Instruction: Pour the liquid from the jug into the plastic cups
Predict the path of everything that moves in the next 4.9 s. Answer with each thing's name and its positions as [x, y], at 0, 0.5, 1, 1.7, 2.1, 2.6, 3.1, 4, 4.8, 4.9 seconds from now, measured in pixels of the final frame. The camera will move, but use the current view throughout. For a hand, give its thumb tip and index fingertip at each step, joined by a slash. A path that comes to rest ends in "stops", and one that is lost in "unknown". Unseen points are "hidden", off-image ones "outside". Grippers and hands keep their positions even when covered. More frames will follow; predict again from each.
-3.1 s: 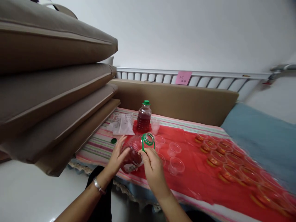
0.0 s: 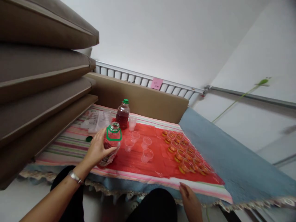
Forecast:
open clear jug with green handle: [110, 147] [110, 146] [110, 145] [110, 144] [110, 144] [111, 146] [113, 148] [121, 145] [109, 150] [110, 149]
clear plastic cup: [147, 155] [147, 155] [140, 152] [142, 152] stops
left hand: [115, 145]/[109, 128] [114, 146]/[107, 128] [114, 147]/[106, 128] [114, 146]/[106, 128] [114, 147]/[108, 128] [117, 151]/[109, 130] unknown
right hand: [181, 185]/[180, 183] [151, 163]/[151, 157] [141, 156]/[140, 157] [152, 141]/[150, 143] [152, 141]/[150, 142] [117, 149]/[115, 145] [124, 147]/[125, 152] [145, 147]/[140, 145] [129, 148]/[126, 150] [128, 148]/[125, 149]

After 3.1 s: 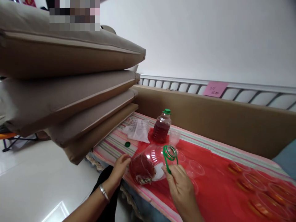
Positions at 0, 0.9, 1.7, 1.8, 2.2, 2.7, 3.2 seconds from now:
open clear jug with green handle: [150, 165] [160, 164] [146, 165] [147, 164] [145, 161] stops
right hand: [165, 169]/[165, 177] [200, 184]/[191, 177] [171, 172]/[166, 173] [169, 171]/[165, 171] [167, 170]/[164, 169] [168, 169]/[165, 167] [169, 168]/[166, 167]

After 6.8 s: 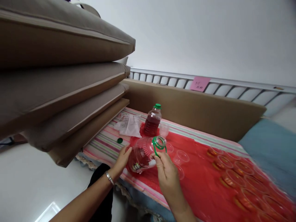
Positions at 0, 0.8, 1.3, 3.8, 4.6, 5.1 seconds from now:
open clear jug with green handle: [143, 155] [139, 151] [140, 152] hidden [141, 159] [151, 164]
clear plastic cup: [159, 158] [159, 158] hidden [199, 145] stops
left hand: [133, 145]/[134, 142] [143, 157]/[139, 132] [142, 152]/[138, 131] unknown
right hand: [156, 157]/[151, 158] [166, 157]/[162, 154] unknown

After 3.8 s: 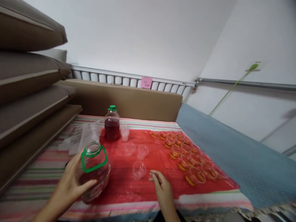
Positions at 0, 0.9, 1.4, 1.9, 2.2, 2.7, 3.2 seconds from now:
open clear jug with green handle: hidden [86, 191] [101, 190] [97, 183] [88, 192] [95, 187] [98, 185]
right hand: [153, 172]/[150, 172] [92, 192]/[90, 188] [124, 185]/[125, 199] [130, 209]/[123, 219] [124, 199]/[119, 213] [126, 190]/[124, 200] [131, 184]/[129, 194]

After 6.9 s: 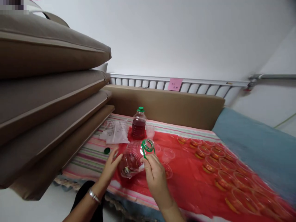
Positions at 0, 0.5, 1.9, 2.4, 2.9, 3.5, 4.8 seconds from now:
open clear jug with green handle: [134, 159] [128, 156] hidden hidden [130, 152] [130, 154] [135, 169]
clear plastic cup: [167, 172] [167, 172] [186, 148] stops
left hand: [123, 155]/[121, 148] [131, 155]/[125, 136] unknown
right hand: [145, 158]/[141, 165] [167, 170]/[165, 165] [188, 151]/[185, 150] [189, 147]/[187, 147] [191, 148]/[191, 145] [166, 163]/[165, 164] [147, 182]/[148, 190]

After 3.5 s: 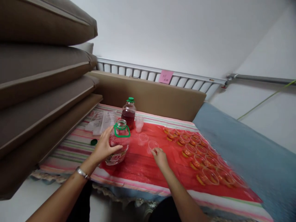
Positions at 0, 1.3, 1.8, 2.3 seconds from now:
open clear jug with green handle: [117, 145] [122, 159] [130, 153] [121, 154]
clear plastic cup: [153, 148] hidden hidden [160, 151]
left hand: [121, 144]/[115, 126] [105, 154]/[108, 157] [107, 148]/[116, 148] [99, 155]/[96, 155]
right hand: [152, 151]/[151, 152] [134, 171]/[134, 178] [149, 165]/[143, 170] [149, 158]/[144, 166]

